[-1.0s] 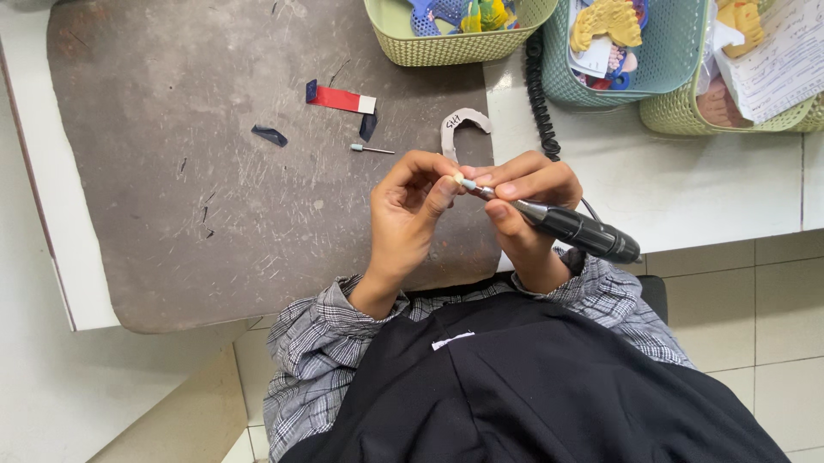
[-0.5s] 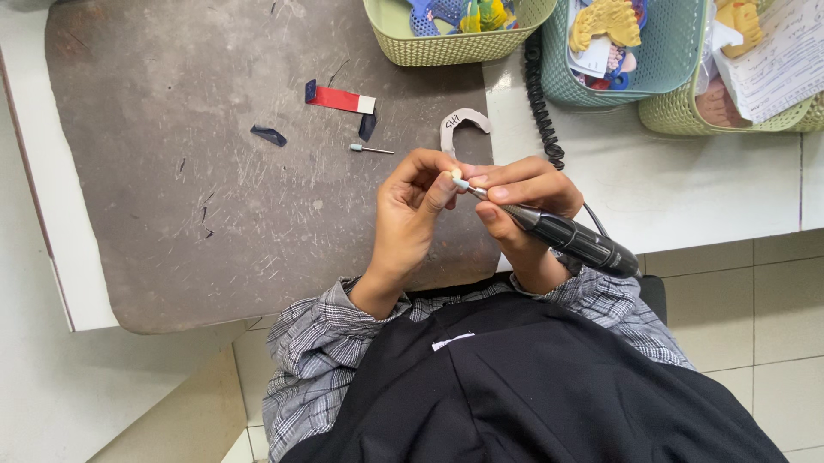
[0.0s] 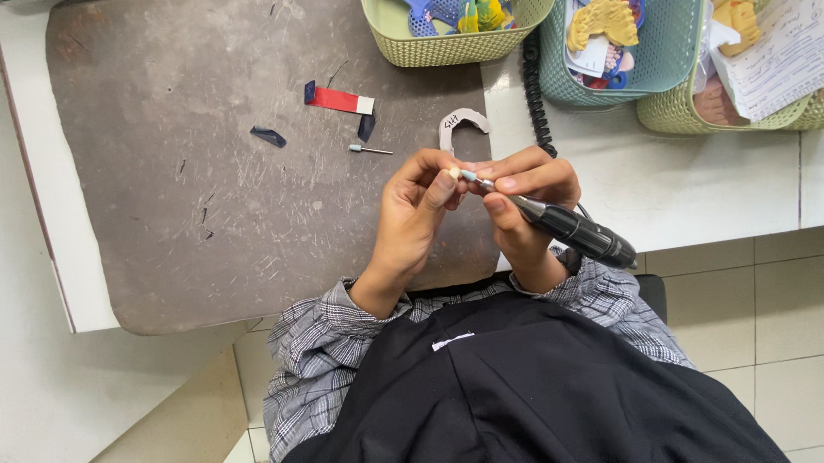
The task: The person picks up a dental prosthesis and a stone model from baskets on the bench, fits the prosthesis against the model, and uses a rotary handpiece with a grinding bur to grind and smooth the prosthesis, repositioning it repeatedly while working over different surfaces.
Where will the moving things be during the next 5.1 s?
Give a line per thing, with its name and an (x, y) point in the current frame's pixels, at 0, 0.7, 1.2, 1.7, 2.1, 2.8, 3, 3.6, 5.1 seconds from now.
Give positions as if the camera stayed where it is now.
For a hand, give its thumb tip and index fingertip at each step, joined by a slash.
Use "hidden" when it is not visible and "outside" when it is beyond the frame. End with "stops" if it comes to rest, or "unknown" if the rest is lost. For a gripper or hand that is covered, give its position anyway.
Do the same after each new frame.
black rotary handpiece: (569, 228) (556, 247) (555, 244) (534, 259) (536, 258) (527, 265) (557, 248) (556, 228) (543, 223)
small ivory dental prosthesis: (455, 171) (452, 164) (448, 166) (446, 159) (445, 161) (443, 158) (445, 161) (463, 168) (461, 157)
yellow dental stone model: hidden hidden hidden hidden hidden hidden hidden (423, 196) (440, 156)
left hand: (445, 175)/(454, 170) (445, 169)/(458, 166) (441, 170)/(455, 164) (439, 166)/(455, 160) (439, 168)/(454, 162) (436, 164)/(451, 162) (439, 166)/(446, 170) (459, 174)/(454, 170) (447, 188)/(444, 127)
right hand: (493, 197)/(511, 182) (469, 197)/(493, 186) (476, 201)/(500, 187) (456, 195)/(481, 186) (459, 208)/(480, 194) (454, 206)/(476, 194) (516, 210)/(530, 185) (474, 176)/(508, 166) (470, 160)/(491, 159)

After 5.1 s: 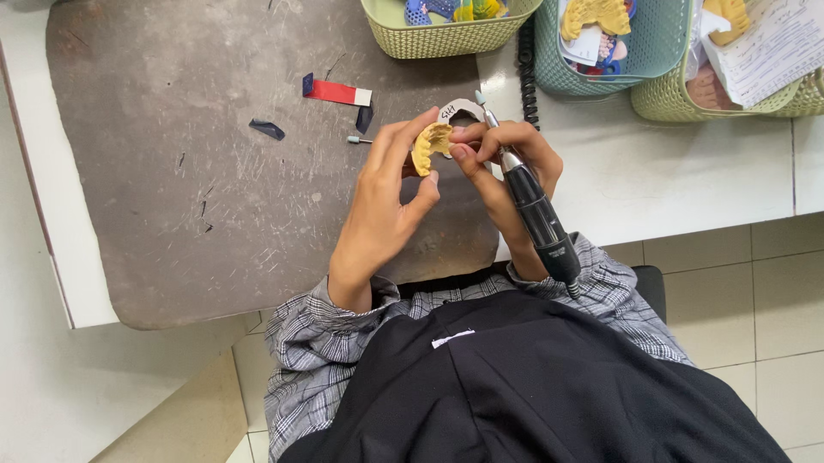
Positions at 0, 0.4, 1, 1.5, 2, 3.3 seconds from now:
black rotary handpiece: (534, 211) (586, 180) (517, 163) (541, 157) (524, 168) (528, 173)
small ivory dental prosthesis: (451, 145) (468, 134) hidden hidden hidden hidden
yellow dental stone model: (429, 143) (433, 132) (408, 143) (411, 134) (409, 142) (393, 145)
left hand: (436, 176)/(433, 114) (436, 132)/(443, 107) (409, 144)/(408, 119) (416, 137)/(413, 108) (417, 144)/(413, 117) (397, 148)/(388, 125)
right hand: (460, 149)/(481, 147) (482, 130)/(510, 123) (431, 127)/(451, 126) (447, 112)/(471, 105) (431, 132)/(451, 128) (426, 157)/(449, 128)

